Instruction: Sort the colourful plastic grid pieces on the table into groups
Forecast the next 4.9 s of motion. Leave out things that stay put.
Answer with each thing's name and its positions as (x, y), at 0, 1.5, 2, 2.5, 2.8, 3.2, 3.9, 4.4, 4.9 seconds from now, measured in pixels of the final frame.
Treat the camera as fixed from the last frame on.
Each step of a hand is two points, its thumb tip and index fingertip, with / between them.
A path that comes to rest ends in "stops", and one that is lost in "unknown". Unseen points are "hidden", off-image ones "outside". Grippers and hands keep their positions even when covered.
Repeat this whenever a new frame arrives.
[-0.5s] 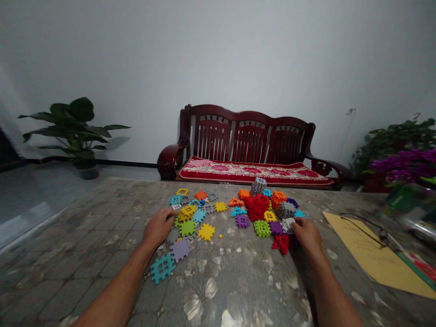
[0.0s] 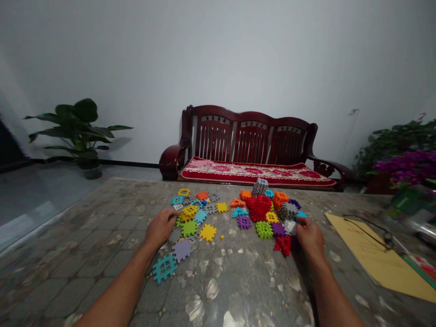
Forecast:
teal window grid piece: (164, 267) (164, 267) (164, 267) (164, 267) (164, 267) (164, 267) (164, 267) (166, 249) (167, 239)
lavender solid piece: (182, 250) (182, 250) (182, 250) (182, 250) (182, 250) (182, 250) (176, 264) (178, 240) (180, 223)
lime green solid piece: (189, 228) (189, 228) (189, 228) (189, 228) (189, 228) (189, 228) (189, 228) (191, 227) (193, 217)
yellow window grid piece: (189, 213) (201, 219) stops
yellow solid piece: (208, 233) (213, 239) stops
turquoise window grid piece: (178, 200) (178, 200) (178, 200) (179, 202) (179, 200) (180, 202) (184, 207) stops
left hand: (174, 217)/(180, 215) (186, 225)/(195, 224) (181, 218)/(185, 209) (178, 209)/(180, 200) (181, 199)/(180, 192) (198, 198)/(195, 192) (174, 265)/(184, 223) (185, 254)/(190, 221) (182, 224)/(182, 208)
right hand: (299, 225)/(296, 219) (220, 223)/(211, 218) (213, 219)/(210, 214) stops

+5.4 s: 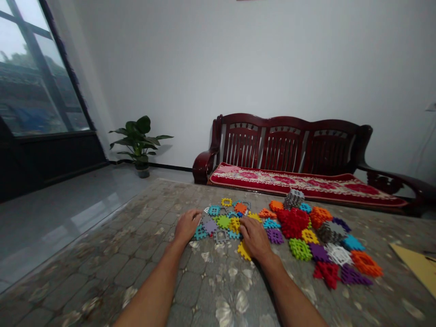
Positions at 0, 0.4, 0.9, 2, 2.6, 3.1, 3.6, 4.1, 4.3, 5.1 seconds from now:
yellow window grid piece: (235, 223) (235, 223) (235, 223) (235, 223) (235, 223) (235, 223) (235, 223) (235, 223) (235, 223) (226, 222)
grey frame piece: (221, 236) (221, 236) hidden (235, 220) (281, 185) (298, 189) (297, 190) (296, 192) (296, 192) hidden
right hand: (242, 226)/(238, 222) (229, 236)/(225, 234) (221, 243)/(222, 241) (241, 223)/(237, 224) (283, 190)/(280, 192) (302, 192)/(299, 193) (302, 193)/(301, 196) (266, 211)/(261, 209) (250, 224)/(244, 220) (235, 234)/(233, 222)

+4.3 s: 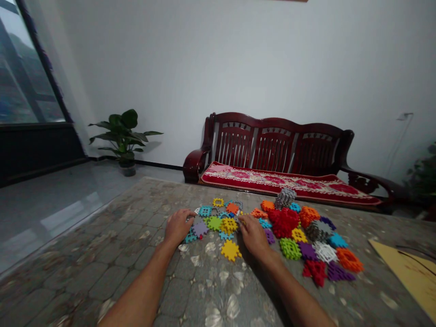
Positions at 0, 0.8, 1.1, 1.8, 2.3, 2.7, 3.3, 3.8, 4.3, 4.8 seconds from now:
lime green solid piece: (215, 223) (215, 223) (215, 223) (211, 224) (208, 221) (206, 217) (204, 212) (209, 214) (220, 223) (222, 225)
yellow window grid piece: (229, 223) (224, 225) (227, 224) (230, 225) (232, 224) (224, 233) hidden hidden hidden hidden
light blue solid piece: (226, 235) (226, 235) (226, 235) (226, 235) (226, 235) (219, 241) stops
left hand: (191, 218)/(195, 216) (197, 215)/(199, 219) (203, 220)/(203, 220) (210, 235)/(209, 220) (206, 230)/(205, 217) (202, 223)/(205, 212) (203, 214)/(200, 210) (207, 214)/(204, 211) (221, 226)/(214, 220) (223, 228)/(216, 223)
right hand: (242, 225)/(236, 220) (227, 235)/(225, 222) (234, 231)/(227, 224) (236, 231)/(230, 221) (238, 228)/(232, 222) (227, 238)/(222, 225) (218, 246)/(213, 230) (225, 238)/(221, 222) (223, 234)/(220, 217) (227, 234)/(219, 218)

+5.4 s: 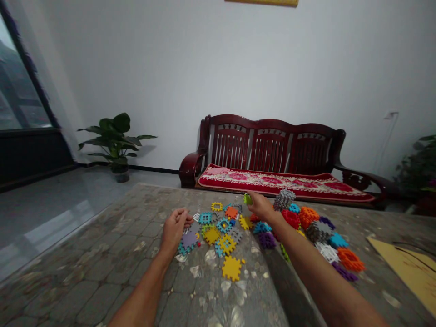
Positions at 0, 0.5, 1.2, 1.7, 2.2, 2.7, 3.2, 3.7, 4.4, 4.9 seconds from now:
lime green ring piece: (205, 232) (205, 232) (205, 232) (205, 232) (212, 231) (208, 217) (214, 220) (215, 226) (213, 230) (218, 228)
yellow solid piece: (212, 235) (212, 235) (212, 235) (212, 235) (225, 225) stops
left hand: (190, 209)/(188, 213) (190, 209)/(187, 214) (191, 216)/(192, 216) (198, 224)/(201, 222) (208, 240)/(208, 234) (209, 218)/(207, 222) (211, 215)/(212, 220) (220, 222)/(219, 233) (219, 229)/(218, 232) (214, 218)/(217, 223)
right hand: (251, 205)/(246, 192) (256, 205)/(245, 196) (233, 214)/(227, 213) (211, 238)/(208, 229) (232, 225)/(225, 217) (233, 223)/(227, 215) (218, 234)/(220, 213) (214, 236)/(217, 214) (217, 237)/(212, 221) (223, 233)/(215, 219)

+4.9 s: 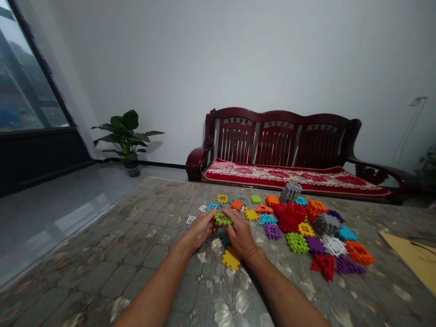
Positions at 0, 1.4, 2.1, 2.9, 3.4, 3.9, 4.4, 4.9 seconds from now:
lime green ring piece: (223, 219) (218, 217) (273, 227) (296, 238) stops
left hand: (220, 209)/(222, 214) (215, 210)/(220, 201) (190, 198)/(193, 197) (184, 203)/(186, 202) (184, 203)/(186, 203) (190, 221)/(191, 217) (192, 224)/(191, 225) (188, 229)/(192, 224)
right hand: (228, 223)/(220, 210) (218, 225)/(216, 208) (276, 235)/(268, 217) (308, 248)/(298, 236) (304, 243)/(296, 236) (251, 232)/(244, 231) stops

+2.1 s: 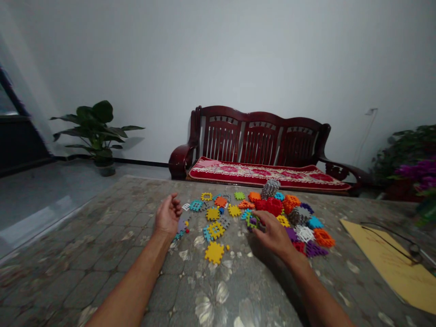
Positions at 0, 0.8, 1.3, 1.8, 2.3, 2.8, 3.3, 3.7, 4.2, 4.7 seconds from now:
lime green ring piece: (253, 222) (273, 230) stops
small white window piece: (172, 219) (172, 219) (172, 219) (174, 219) (176, 221) (174, 224) (171, 215) (181, 208) (182, 209) (185, 210)
left hand: (172, 196)/(175, 195) (165, 202)/(168, 202) (165, 202)/(167, 202) (171, 221)/(173, 217) (174, 224)/(172, 224) (170, 229)/(173, 223) (170, 221)/(175, 216) (178, 214)/(184, 205) (178, 217)/(183, 211) (180, 218)/(189, 208)
right hand: (256, 229)/(249, 212) (283, 238)/(275, 228) (280, 234)/(273, 228) (233, 228)/(226, 227) (234, 227)/(227, 225) (234, 226)/(227, 225) (234, 224)/(226, 220) (231, 209)/(225, 208) (229, 210)/(222, 209) (227, 208)/(226, 207)

